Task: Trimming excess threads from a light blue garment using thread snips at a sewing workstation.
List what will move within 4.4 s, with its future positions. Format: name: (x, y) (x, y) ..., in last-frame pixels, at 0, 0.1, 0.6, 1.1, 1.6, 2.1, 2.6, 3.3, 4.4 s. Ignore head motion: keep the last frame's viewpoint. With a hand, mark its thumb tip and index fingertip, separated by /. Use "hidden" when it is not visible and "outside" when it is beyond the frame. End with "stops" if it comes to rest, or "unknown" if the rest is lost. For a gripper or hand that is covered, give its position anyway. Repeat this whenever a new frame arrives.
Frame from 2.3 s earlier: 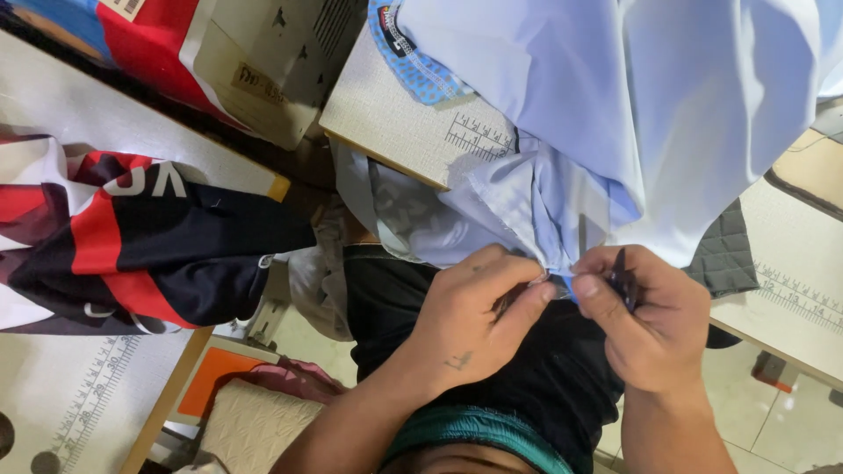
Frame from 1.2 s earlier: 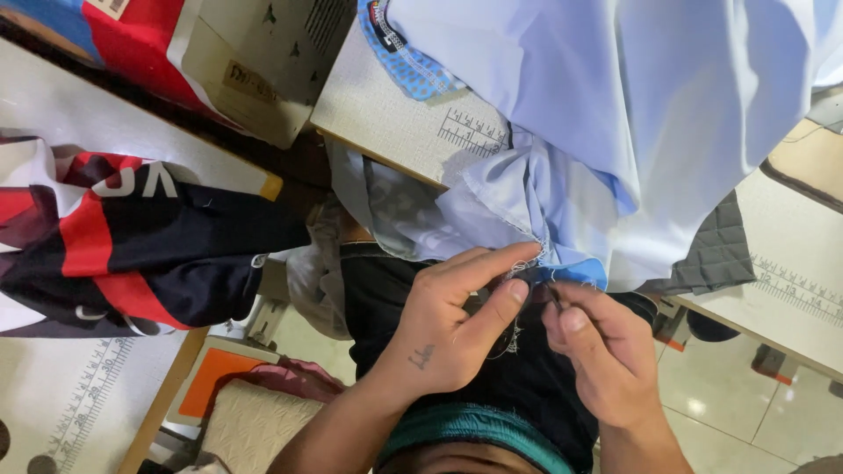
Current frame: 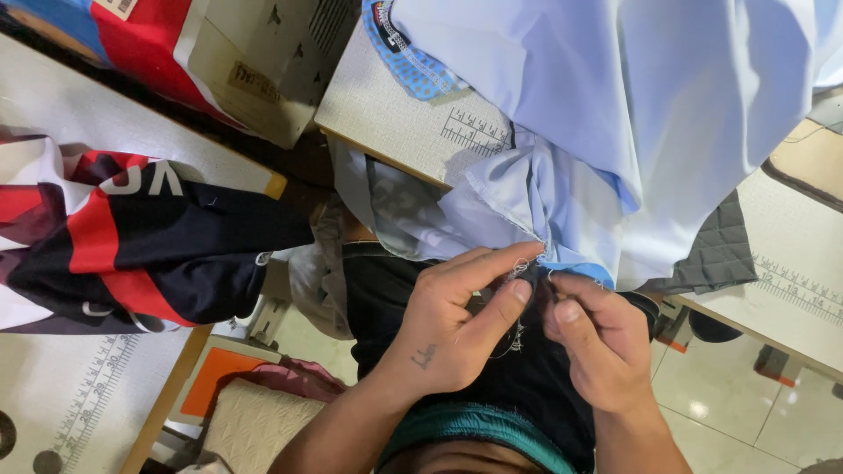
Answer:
light blue garment: (606, 125) (607, 124) (610, 126) (620, 116) (616, 119) (622, 81) (691, 27) (634, 11) (632, 9)
blue thread snips: (555, 292) (555, 289) (639, 326) (804, 242) (783, 263) (582, 222) (653, 189) (739, 149) (573, 220)
black and white fabric piece: (514, 290) (519, 289) (486, 292) (442, 256) (446, 238) (495, 238) outside (456, 194) (528, 253)
left hand: (521, 286)/(540, 248) (524, 288)/(540, 252) (519, 281)/(530, 267) (383, 236)/(397, 238) (451, 254)/(424, 207) (485, 214)/(486, 216) (645, 1)/outside (392, 132)/(357, 173) (513, 227)/(488, 224)
right hand: (570, 312)/(551, 281) (570, 306)/(552, 280) (573, 337)/(610, 255) (750, 210)/(759, 220) (734, 228)/(755, 232) (546, 215)/(562, 226) outside (731, 155)/(722, 154) (571, 207)/(550, 203)

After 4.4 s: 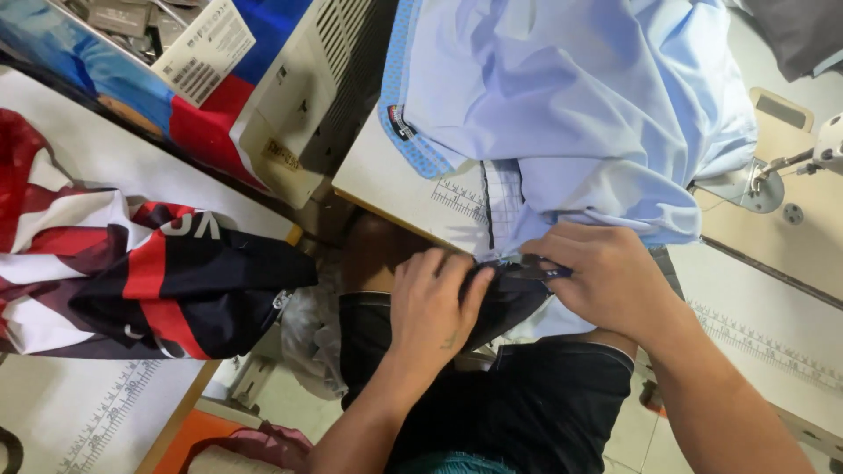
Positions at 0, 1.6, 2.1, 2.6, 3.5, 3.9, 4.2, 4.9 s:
light blue garment: (573, 118) (576, 127) (589, 192) (566, 128) (573, 170) (570, 177) stops
blue thread snips: (543, 271) (581, 279) (579, 268) (577, 258) (626, 339) (553, 351) (545, 349) (601, 356)
black and white fabric piece: (507, 300) (523, 318) (506, 281) (491, 248) (506, 335) (506, 345) (500, 345) (489, 339)
left hand: (494, 278)/(473, 275) (523, 271)/(528, 271) (620, 143)/(589, 109) (480, 243)/(455, 249) (523, 335)/(524, 318) (525, 342)/(527, 324) (521, 344)/(523, 325) (504, 334)/(512, 322)
right hand: (541, 261)/(524, 257) (561, 284)/(547, 251) (798, 100)/(820, 40) (567, 244)/(557, 245) (584, 325)/(594, 310) (562, 366)/(541, 346) (552, 362)/(534, 351) (579, 374)/(567, 327)

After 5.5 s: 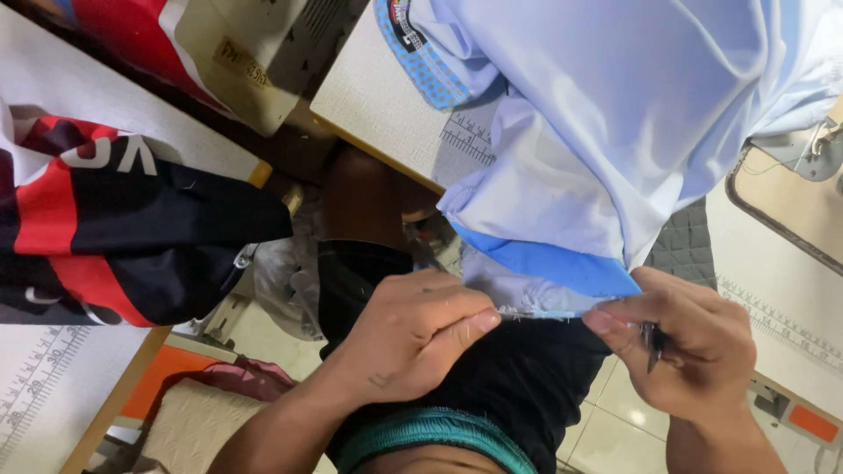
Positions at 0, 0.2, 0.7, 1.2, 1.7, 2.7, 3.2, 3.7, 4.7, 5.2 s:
light blue garment: (599, 125) (592, 128) (568, 127) (549, 130) (545, 131) (639, 135) (708, 87) (737, 68) stops
blue thread snips: (652, 342) (674, 334) (545, 345) (537, 343) (554, 346) (672, 344) (697, 297) (716, 262) (812, 159) (812, 159)
black and white fabric piece: (507, 316) (504, 319) (503, 333) (502, 335) (501, 341) (523, 314) (263, 105) (668, 281) (677, 209) (649, 272)
left hand: (495, 317)/(489, 324) (491, 319)/(492, 325) (491, 332)/(505, 325) (494, 336)/(511, 323) (496, 321)/(504, 331) (500, 296)/(505, 304) outside (766, 235)/(759, 220) (666, 176)/(589, 230) (632, 221)/(571, 254)
right hand: (597, 311)/(607, 318) (609, 324)/(612, 313) (558, 357)/(515, 341) (546, 355)/(512, 335) (571, 355)/(534, 364) (606, 319)/(609, 321) unknown

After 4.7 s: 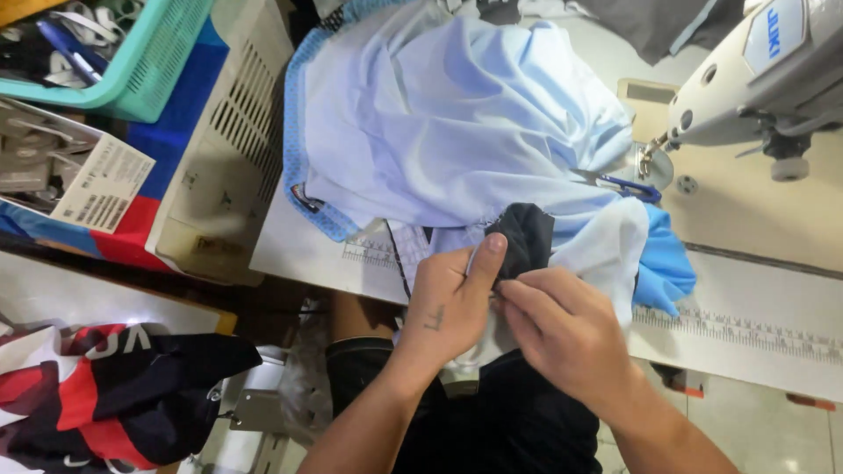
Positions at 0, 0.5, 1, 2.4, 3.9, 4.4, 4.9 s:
black and white fabric piece: (516, 257) (524, 309) (512, 319) (448, 323) (463, 370) stops
left hand: (496, 237)/(467, 290) (494, 274)/(462, 313) (477, 298)/(481, 331) (496, 377)/(496, 375) (451, 390)/(466, 385) (468, 380)/(475, 373) (453, 378)/(461, 379)
right hand: (506, 301)/(509, 276) (720, 253)/(721, 261) unknown

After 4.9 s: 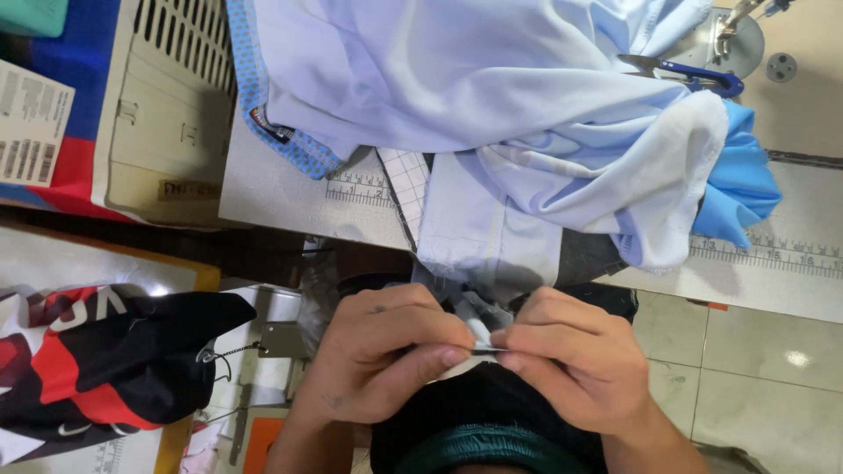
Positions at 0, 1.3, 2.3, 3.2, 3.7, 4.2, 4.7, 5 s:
black and white fabric piece: (479, 329) (430, 323) (477, 335) stops
left hand: (459, 347)/(470, 345) (392, 337)/(404, 332) (455, 361)/(467, 357) (453, 368)/(463, 366) (447, 373)/(456, 368) (444, 374)/(456, 370) (445, 380)/(455, 376) (451, 379)/(461, 377)
right hand: (503, 347)/(496, 337) (567, 322)/(563, 308) (510, 337)/(512, 314) (505, 337)/(509, 331) (517, 333)/(523, 319) (522, 325)/(527, 325) (520, 321)/(525, 323) (503, 331)/(512, 329)

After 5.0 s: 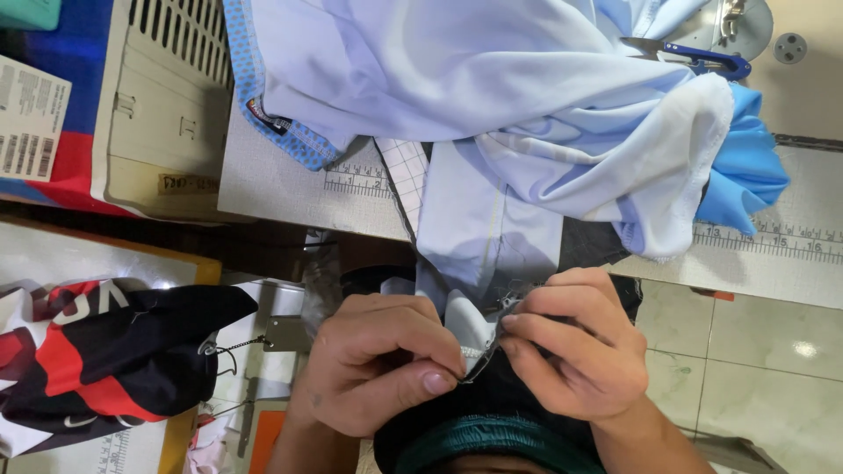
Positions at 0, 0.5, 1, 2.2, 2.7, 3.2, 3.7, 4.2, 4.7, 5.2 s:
black and white fabric piece: (472, 329) (472, 333) (472, 336) (442, 328) (473, 339) (481, 346) (476, 338) (490, 345) (493, 342) (483, 346)
left hand: (451, 371)/(461, 370) (453, 377)/(461, 376) (455, 385)/(465, 383) (450, 337)/(458, 331) (443, 321)/(452, 320) (449, 330)/(474, 334) (440, 301)/(468, 283) (477, 327)/(480, 330) (488, 325)/(490, 332) (485, 321)/(489, 328)
right hand: (504, 324)/(513, 321) (515, 326)/(516, 328) (509, 323)/(516, 325) (464, 361)/(465, 337) (519, 370)/(515, 358) (492, 333)/(474, 293) (508, 332)/(493, 315) (542, 312)/(555, 315) (516, 322)/(514, 317) (499, 328)/(502, 317)

